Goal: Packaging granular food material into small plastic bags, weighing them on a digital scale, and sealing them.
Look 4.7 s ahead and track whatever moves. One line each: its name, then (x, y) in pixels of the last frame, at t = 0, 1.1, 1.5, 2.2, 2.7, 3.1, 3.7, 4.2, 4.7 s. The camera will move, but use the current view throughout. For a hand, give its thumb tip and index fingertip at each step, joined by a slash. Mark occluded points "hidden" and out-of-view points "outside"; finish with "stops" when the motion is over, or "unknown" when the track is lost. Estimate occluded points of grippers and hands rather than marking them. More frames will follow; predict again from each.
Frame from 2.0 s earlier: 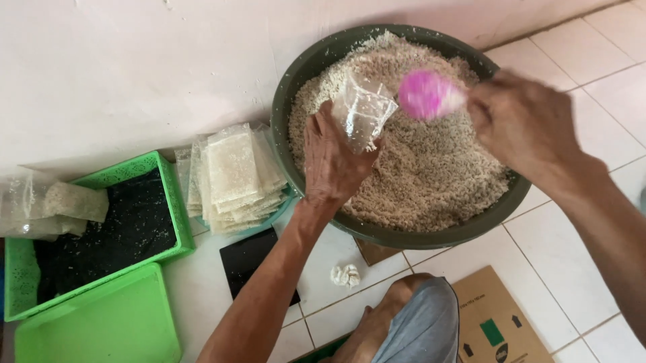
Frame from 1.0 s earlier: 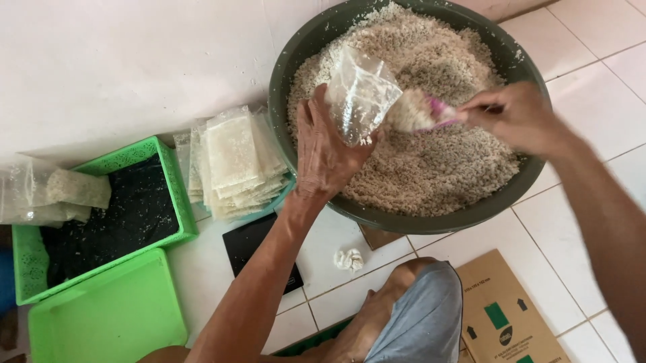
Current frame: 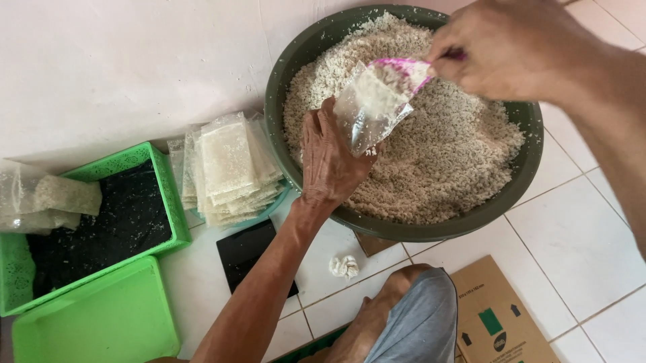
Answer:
pink plastic scoop: (396, 79) (451, 133) (402, 176) (431, 97) (404, 71) (386, 83) (377, 74) (416, 33) (390, 168)
small clear plastic bag: (369, 111) (361, 109) (346, 111) (349, 117) (357, 119) (363, 113) (357, 118) (343, 100) (332, 77)
left hand: (381, 141)/(336, 93) (381, 142)/(334, 97) (366, 143)/(312, 101) (367, 151)/(316, 105) (371, 151)/(325, 107) (366, 152)/(328, 105) (371, 150)/(323, 105) (364, 136)/(308, 99) (365, 115)/(310, 76)
right hand: (455, 61)/(444, 57) (507, 123)/(501, 133) (414, 167)/(412, 167) (497, 93)/(492, 98) (470, 55)/(467, 46) (436, 72)/(433, 69) (435, 69)/(436, 64) (491, 29)/(469, 7) (411, 172)/(406, 181)

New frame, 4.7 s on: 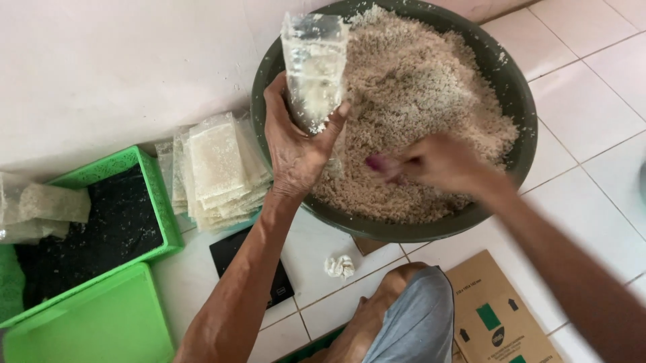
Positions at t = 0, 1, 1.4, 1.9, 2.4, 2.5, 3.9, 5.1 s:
pink plastic scoop: (382, 164) (437, 44) (396, 70) (368, 70) (419, 70) (406, 122) (395, 165) (395, 165)
small clear plastic bag: (315, 73) (354, 109) (355, 116) (358, 111) (347, 105) (346, 103) (381, 96) (394, 104)
left hand: (351, 111)/(293, 73) (366, 146)/(322, 96) (367, 144)/(325, 98) (364, 141)/(321, 94) (365, 140)/(318, 94) (363, 139)/(316, 92) (352, 86)/(336, 60) (360, 89)/(338, 62)
right hand: (402, 168)/(398, 176) (527, 35)/(508, 30) (461, 45)/(454, 43) (438, 52)/(432, 51) (486, 72)/(479, 77) (456, 126)/(446, 123) (427, 52)/(418, 59) (425, 55)/(424, 59)

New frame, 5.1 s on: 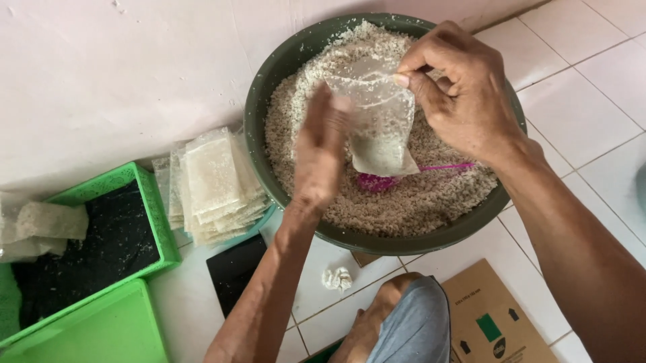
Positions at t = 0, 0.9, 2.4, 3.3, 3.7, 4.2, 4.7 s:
small clear plastic bag: (378, 119) (374, 87) (325, 125) (318, 114) (241, 161) (297, 84) (373, 65)
left hand: (343, 107)/(324, 80) (392, 146)/(349, 107) (327, 173)/(307, 105) (313, 160)/(311, 127) (255, 230)/(242, 162) (280, 141)/(294, 142) (363, 175)/(364, 197)
right hand: (407, 72)/(405, 76) (407, 39)/(412, 46) (363, 66)/(368, 63) (350, 45)/(350, 45) (249, 88)/(248, 96) (317, 30)/(309, 32) outside

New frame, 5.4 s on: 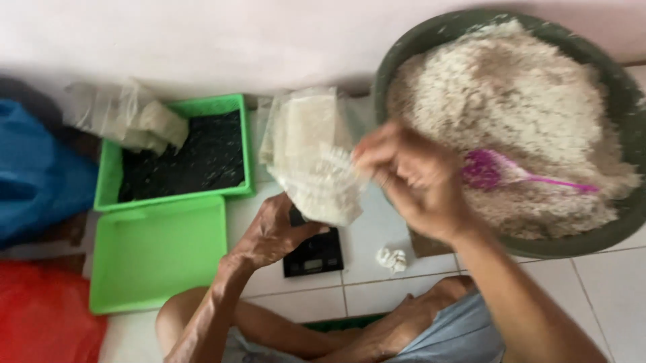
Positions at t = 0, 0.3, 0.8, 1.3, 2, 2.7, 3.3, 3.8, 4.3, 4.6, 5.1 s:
small clear plastic bag: (325, 182) (303, 218) (313, 218) (314, 218) (314, 218) (314, 218) (314, 218) (311, 218) (309, 215) (308, 215) (297, 220)
left hand: (319, 232)/(318, 201) (307, 240)/(291, 225) (312, 242)/(296, 208) (300, 244)/(281, 214) (273, 250)/(268, 241) (275, 248)/(272, 243) (276, 248)/(276, 245) (284, 225)/(285, 217) (289, 219)/(291, 214) (289, 216)/(292, 214) (260, 213)/(249, 196)
right hand: (362, 168)/(363, 174) (326, 207)/(320, 212) (331, 213)/(325, 194) (344, 226)/(352, 204) (359, 251)/(359, 241) (355, 252)/(355, 245) (354, 251)/(354, 244) (345, 216)/(341, 205) (333, 213)/(329, 208) (329, 212)/(328, 208) (322, 208)/(321, 213)

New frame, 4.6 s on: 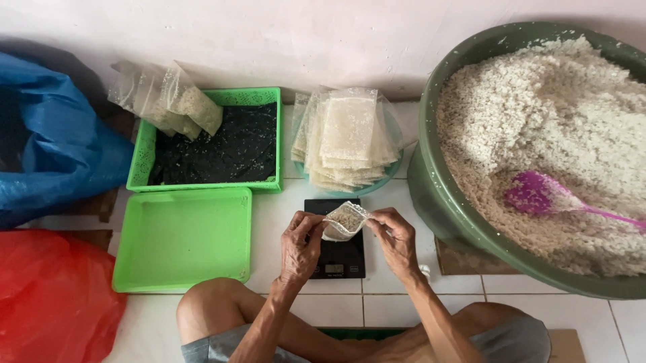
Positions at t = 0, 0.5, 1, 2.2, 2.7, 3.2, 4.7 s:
small clear plastic bag: (343, 222) (339, 232) (371, 257) (366, 263) (357, 264) (355, 264) (337, 250)
left hand: (326, 221)/(328, 220) (304, 222)/(294, 202) (359, 250)/(362, 239) (352, 252)/(353, 245) (347, 255)/(343, 259) (338, 248)/(336, 249) (336, 297)/(326, 237)
right hand: (366, 221)/(366, 217) (368, 222)/(367, 227) (381, 247)/(381, 243) (379, 253)/(378, 250) (367, 260)/(367, 241) (368, 251)/(367, 249) (370, 235)/(369, 233)

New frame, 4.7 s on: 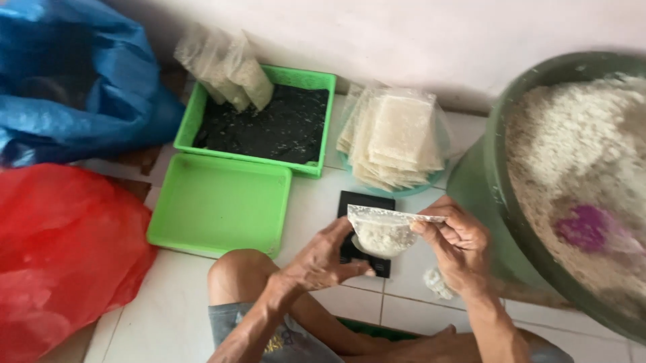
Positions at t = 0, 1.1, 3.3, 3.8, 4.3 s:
small clear plastic bag: (384, 232) (224, 106) (261, 84) stops
small clear plastic bag: (402, 127) (402, 127) (400, 107) (401, 107) (415, 101)
left hand: (374, 277)/(372, 219) (252, 131)/(228, 123) (425, 120)/(387, 94) (421, 104)/(382, 78) (428, 134)/(388, 77)
right hand: (418, 223)/(416, 221) (300, 264)/(298, 241) unknown

